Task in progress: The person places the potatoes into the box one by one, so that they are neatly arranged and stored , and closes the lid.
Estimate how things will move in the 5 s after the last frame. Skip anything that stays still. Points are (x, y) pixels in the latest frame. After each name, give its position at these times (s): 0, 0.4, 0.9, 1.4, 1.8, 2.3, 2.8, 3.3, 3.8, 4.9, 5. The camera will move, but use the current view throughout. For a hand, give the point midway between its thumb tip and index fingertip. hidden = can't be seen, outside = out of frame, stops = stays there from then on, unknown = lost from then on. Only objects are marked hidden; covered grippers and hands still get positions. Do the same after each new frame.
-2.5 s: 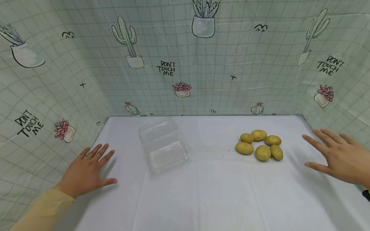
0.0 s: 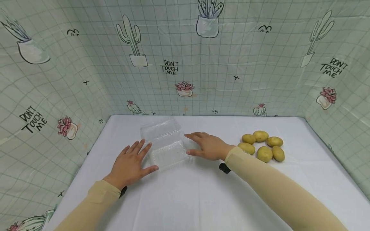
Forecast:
clear plastic clamshell box: (166, 144) (166, 143) (167, 143) (178, 142) (193, 142) (206, 144) (212, 148) stops
left hand: (156, 155) (155, 155) (157, 156) (169, 154) (183, 152) (195, 153) (200, 157) (200, 158) unknown
right hand: (188, 142) (185, 145) (187, 145) (199, 146) (213, 148) (227, 153) (232, 157) (232, 157) (235, 156) (278, 151) (277, 151)

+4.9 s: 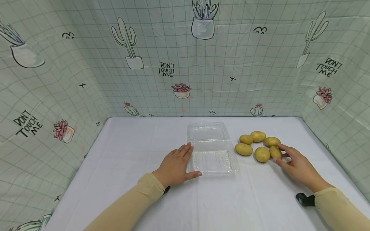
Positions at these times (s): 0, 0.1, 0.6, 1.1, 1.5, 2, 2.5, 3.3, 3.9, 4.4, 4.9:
oval yellow potato: (276, 153) (276, 153) (275, 153) (276, 154) (276, 153) (276, 154) (276, 154) (281, 152) (280, 151) (272, 146) (248, 143)
right hand: (275, 151) (274, 151) (273, 152) (270, 152) (270, 152) (270, 152) (271, 153) (277, 151) (275, 149) (268, 145) (245, 143)

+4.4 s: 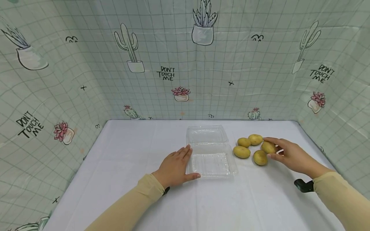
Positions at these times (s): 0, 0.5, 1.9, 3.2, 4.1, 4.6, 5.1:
oval yellow potato: (269, 148) (246, 145) (204, 160) (198, 159) stops
right hand: (265, 147) (243, 145) (202, 159) (200, 157) (202, 156) (212, 149) (241, 145)

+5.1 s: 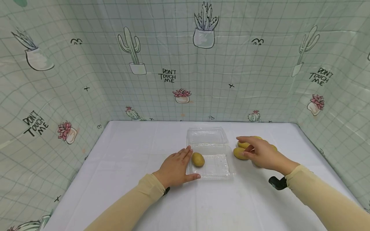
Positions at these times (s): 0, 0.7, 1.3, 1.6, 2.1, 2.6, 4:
right hand: (240, 146) (264, 154) (262, 157) (259, 157) (258, 158) stops

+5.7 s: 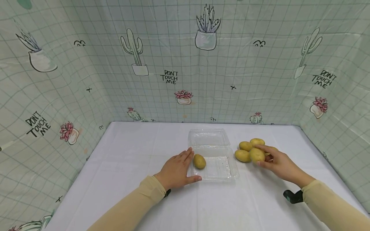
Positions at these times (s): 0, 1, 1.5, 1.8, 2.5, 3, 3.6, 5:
round yellow potato: (257, 156) (239, 152) (228, 150) (223, 153) (217, 157) (213, 161) stops
right hand: (256, 153) (238, 151) (227, 150) (222, 152) (215, 157) (211, 159) stops

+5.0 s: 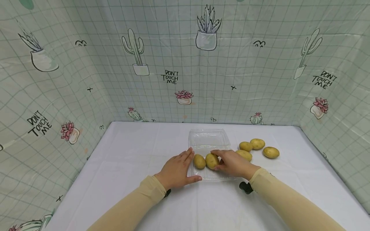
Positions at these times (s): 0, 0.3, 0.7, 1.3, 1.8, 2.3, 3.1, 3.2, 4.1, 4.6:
right hand: (213, 160) (215, 160) (216, 159) (215, 160) (216, 159) (222, 152) (243, 150) (245, 151) (248, 154) (246, 156)

